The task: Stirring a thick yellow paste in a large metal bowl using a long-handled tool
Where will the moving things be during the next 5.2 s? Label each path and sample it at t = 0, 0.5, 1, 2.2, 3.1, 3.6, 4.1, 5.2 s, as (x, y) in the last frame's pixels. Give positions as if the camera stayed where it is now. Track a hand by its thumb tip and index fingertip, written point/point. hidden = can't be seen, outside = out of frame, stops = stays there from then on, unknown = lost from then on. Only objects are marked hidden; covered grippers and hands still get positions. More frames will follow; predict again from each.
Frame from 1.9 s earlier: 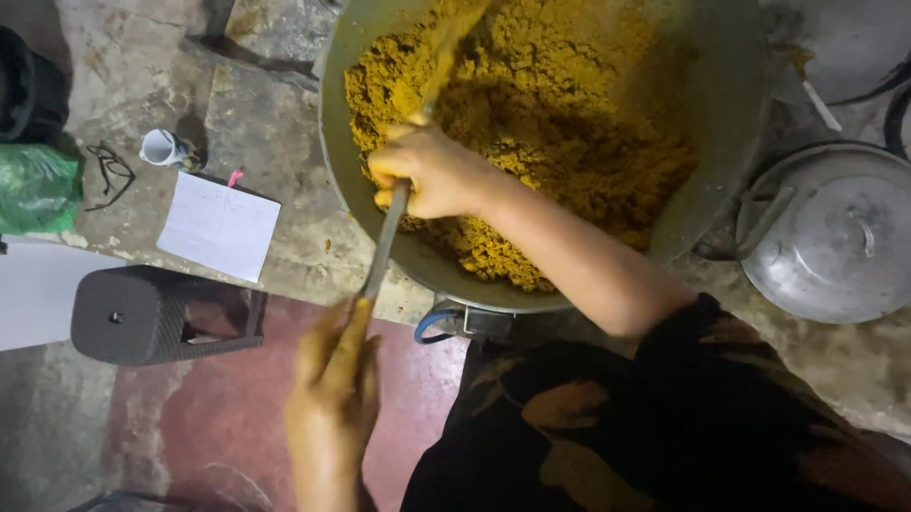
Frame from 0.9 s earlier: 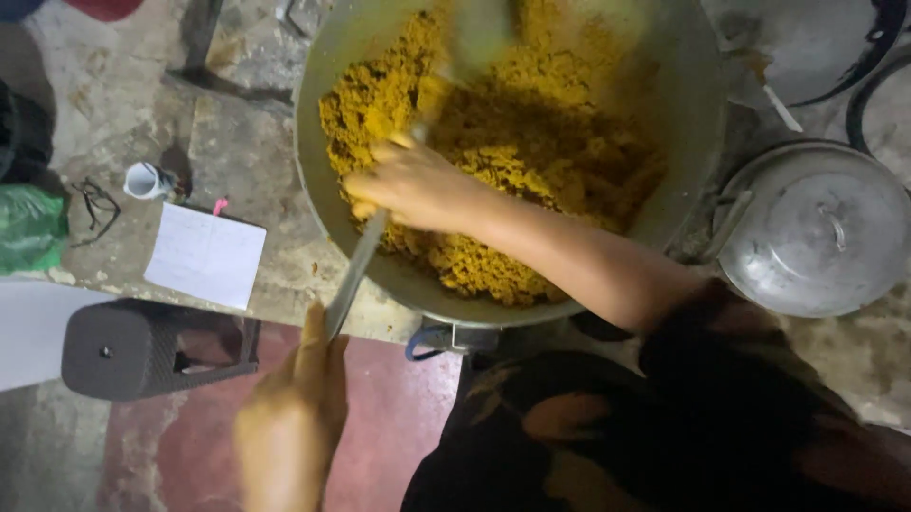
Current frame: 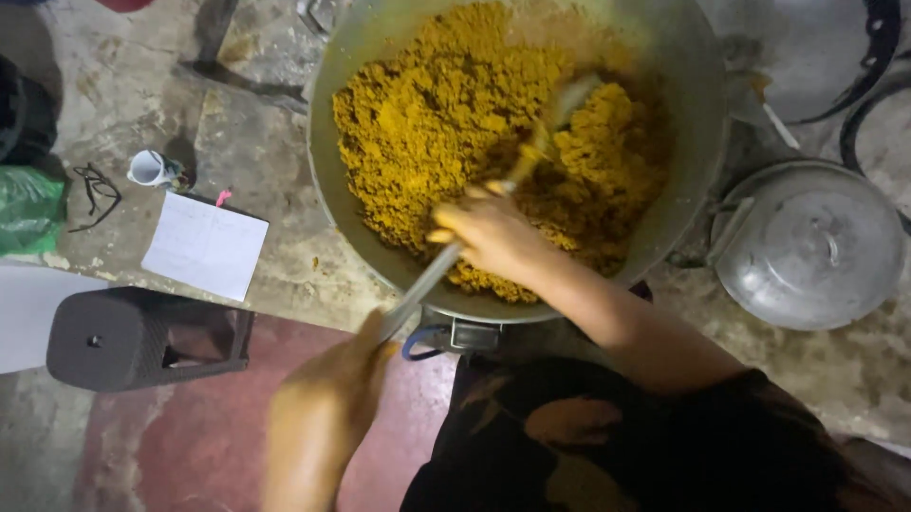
long-handled metal spatula: (501, 192) (413, 154) (474, 203) (483, 199) (495, 163) (402, 94) (448, 194) (451, 108)
left hand: (386, 352)/(380, 313) (385, 312)/(365, 287) (387, 385)/(379, 350) (394, 397)/(380, 358) (378, 276)/(383, 250) (325, 228)/(319, 204) (273, 344)/(283, 300) (422, 266)/(425, 260)
right hand: (433, 242)/(451, 236) (378, 214)/(387, 213) (420, 265)/(420, 260) (417, 261)/(435, 258) (456, 212)/(438, 197) (376, 154)/(363, 153) (369, 243)/(376, 234) (410, 171)/(433, 171)

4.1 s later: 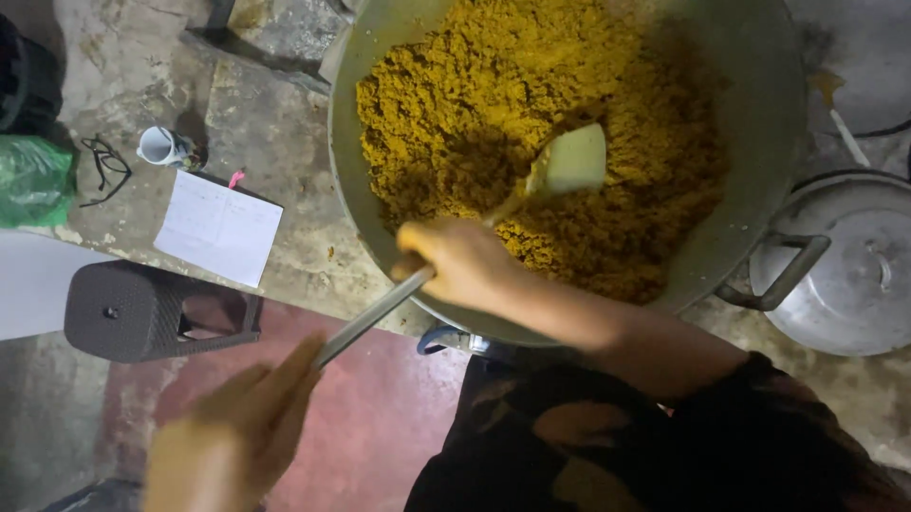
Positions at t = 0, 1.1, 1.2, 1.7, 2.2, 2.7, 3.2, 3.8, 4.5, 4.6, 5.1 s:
long-handled metal spatula: (491, 220) (500, 123) (505, 184) (590, 273) (571, 264) (466, 188) (492, 267) (429, 214) (449, 228) (448, 232) (637, 256)
left hand: (301, 384)/(311, 337) (461, 304)/(463, 295) (489, 289)/(487, 285) (540, 378)/(511, 369) (489, 338)/(500, 308) (384, 289)/(402, 248) (371, 373)/(393, 320) (329, 306)/(368, 253) (382, 414)/(376, 379) (391, 425)/(383, 389) (425, 426)/(470, 358)
right hand: (400, 266)/(409, 259) (445, 182)/(471, 185) (473, 169)/(498, 181) (560, 250)/(564, 246) (553, 244)/(564, 250) (467, 191)/(460, 192) (483, 266)/(496, 263) (424, 217)/(432, 220) (429, 300)/(438, 302) (427, 311)/(440, 313) (542, 301)/(551, 295)

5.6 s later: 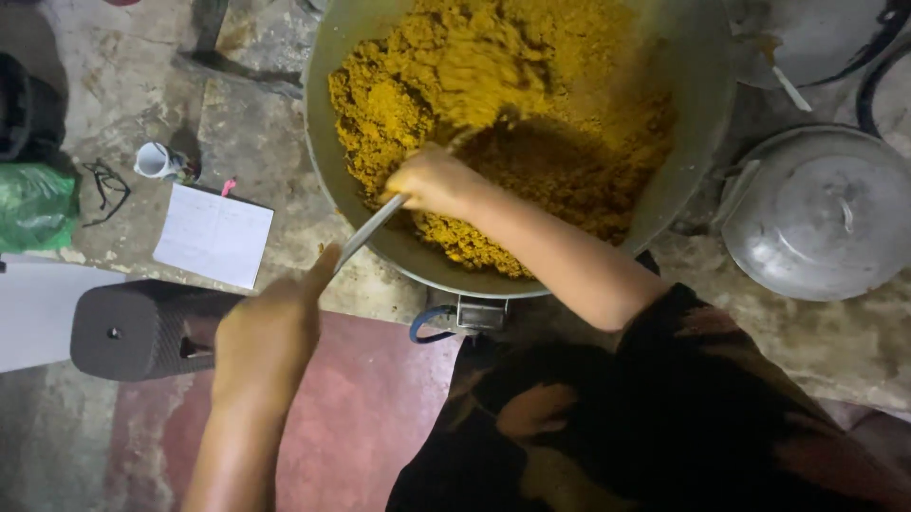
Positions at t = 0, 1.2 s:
long-handled metal spatula: (447, 149) (475, 194)
left hand: (304, 295)/(330, 255) (303, 396)/(318, 363)
right hand: (400, 204)/(398, 201) (402, 285)/(418, 273)

